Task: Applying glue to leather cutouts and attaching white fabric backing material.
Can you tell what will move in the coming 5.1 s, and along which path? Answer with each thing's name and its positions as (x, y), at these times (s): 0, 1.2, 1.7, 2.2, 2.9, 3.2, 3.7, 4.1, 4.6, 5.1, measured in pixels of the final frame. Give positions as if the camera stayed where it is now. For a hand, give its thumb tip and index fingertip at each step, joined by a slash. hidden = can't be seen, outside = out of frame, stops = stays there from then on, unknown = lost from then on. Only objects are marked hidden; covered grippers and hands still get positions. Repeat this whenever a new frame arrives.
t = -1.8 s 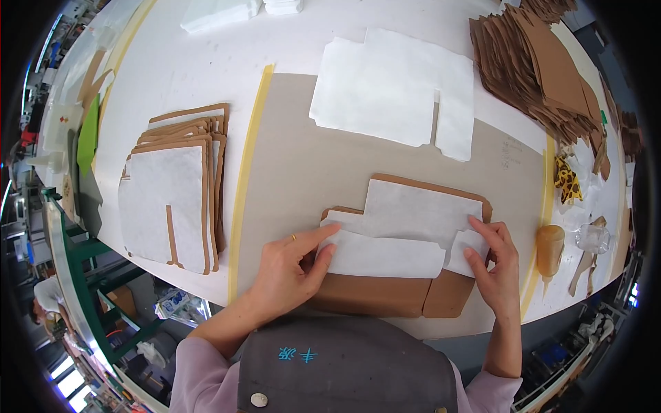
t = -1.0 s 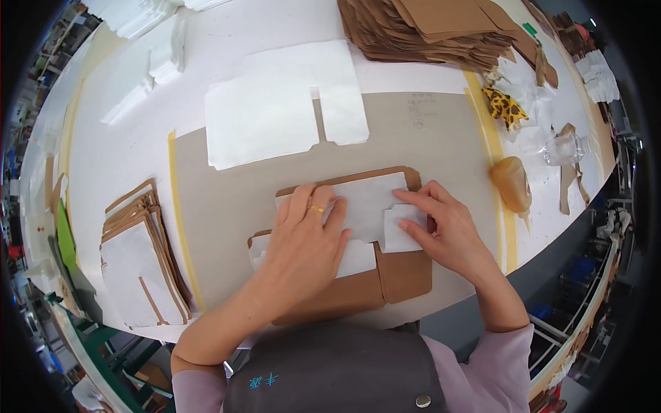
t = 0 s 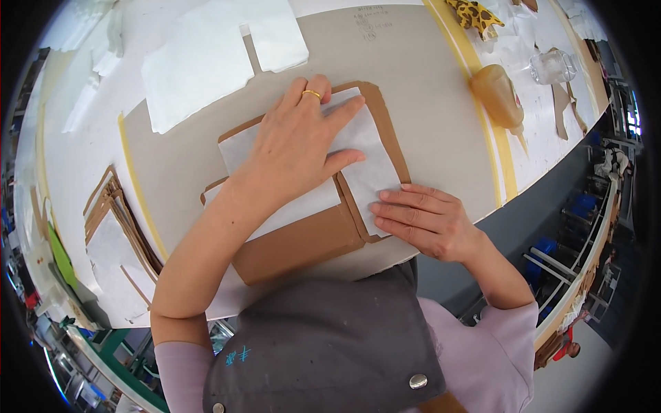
white fabric backing sheet: (320, 191) (323, 184) (298, 171) (316, 169) (316, 169) (316, 169) (320, 187) (134, 259) (124, 266) (124, 266)
brown leather cutout: (312, 232) (312, 232) (312, 232) (312, 232) (312, 232) (312, 232) (325, 232) (140, 281) (103, 286) (103, 286)
amber glue squeeze bottle: (497, 98) (497, 98) (497, 98) (497, 98) (497, 98) (497, 98) (497, 98) (497, 98) (497, 98) (519, 99)
left hand: (351, 151)/(359, 103) (347, 146)/(357, 97) (287, 229)/(258, 164) (271, 291)/(270, 272) (331, 234)/(298, 161) (294, 256)/(231, 202) (243, 246)/(243, 226) (108, 296)/(112, 289) (118, 245)/(102, 233) (222, 185)/(214, 162)
right hand: (399, 229)/(382, 219) (382, 221)/(367, 164) (322, 229)/(298, 161) (368, 267)/(333, 259) (358, 128)/(360, 73) (282, 124)/(268, 99) (354, 117)/(334, 61) (149, 258)/(148, 237) (458, 68)/(479, 33) (549, 99)/(517, 76)

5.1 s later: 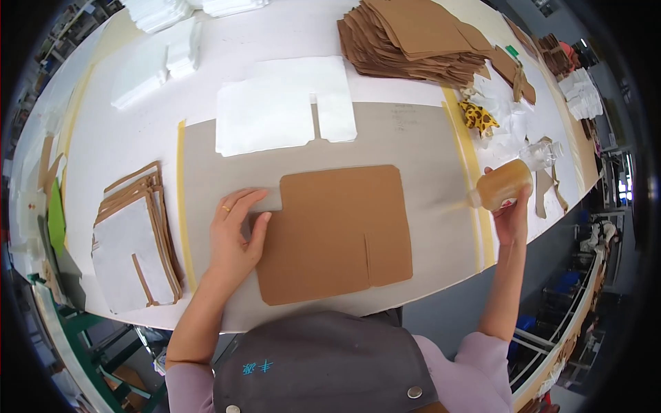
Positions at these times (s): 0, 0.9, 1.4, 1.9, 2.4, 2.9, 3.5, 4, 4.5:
amber glue squeeze bottle: (502, 185) (463, 217) (411, 205) (387, 196) (345, 197) (373, 233) (464, 142) (473, 218) (455, 253)
left hand: (264, 216)/(264, 195) (242, 211)/(247, 197) (248, 210)/(250, 197) (242, 206)/(245, 194) (234, 200)/(237, 187) (239, 193)/(243, 180) (228, 192)/(234, 183) (225, 189)/(231, 180) (223, 187)/(226, 178)
right hand: (526, 183)/(503, 167) (463, 224)/(472, 211) (412, 218)/(425, 195) (392, 211)/(405, 180) (355, 211)/(366, 179) (388, 243)/(387, 211) (472, 139)/(466, 134) (478, 220)/(477, 203) (456, 267)/(466, 235)

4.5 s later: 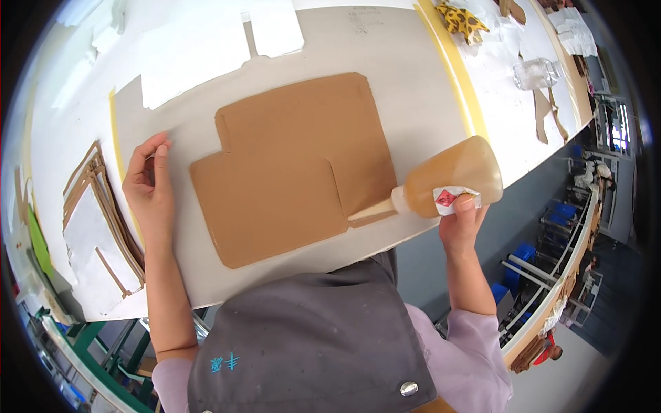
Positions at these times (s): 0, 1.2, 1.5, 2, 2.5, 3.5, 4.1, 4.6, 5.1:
amber glue squeeze bottle: (451, 181) (420, 132) (432, 181) (325, 271) (494, 121) (483, 91) stops
white fabric backing sheet: (219, 43) (219, 43) (219, 43) (219, 43) (219, 43) (206, 35) (223, 39) outside (222, 27)
left hand: (159, 146)/(163, 135) (164, 151)/(171, 139) (164, 150)/(171, 140) (175, 140)/(179, 130) (185, 151)/(186, 139) (185, 61)/(147, 15) (164, 59)/(176, 53) unknown
right hand: (455, 198)/(463, 158) (444, 151)/(444, 118) (441, 195)/(453, 154) (376, 267)/(396, 200) (484, 115)/(481, 101) (206, 34)/(216, 37) (307, 57)/(294, 38) outside (323, 28)/(303, 11)

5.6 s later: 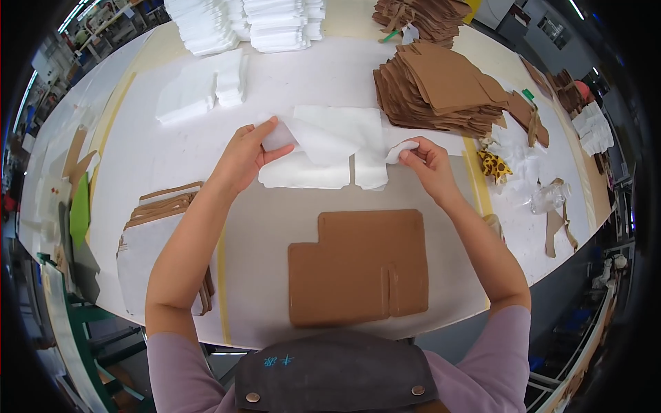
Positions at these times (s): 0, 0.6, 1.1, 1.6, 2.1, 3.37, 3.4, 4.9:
white fabric backing sheet: (330, 139) (332, 153) (325, 152) (331, 150) (329, 145) (346, 193) (346, 207) (360, 256)
left hand: (273, 117)/(284, 126) (297, 186)/(308, 178) (304, 158)/(300, 165) (291, 173)/(286, 159) (294, 179)/(277, 151) (285, 209)/(292, 191) (285, 226)/(296, 213) (299, 276)/(301, 260)
right hand: (401, 156)/(397, 149) (399, 175)/(393, 160) (334, 177)/(340, 148) (383, 144)/(394, 127) (378, 167)/(392, 154) (406, 200)/(398, 186) (415, 216)/(406, 201) (416, 267)/(413, 237)

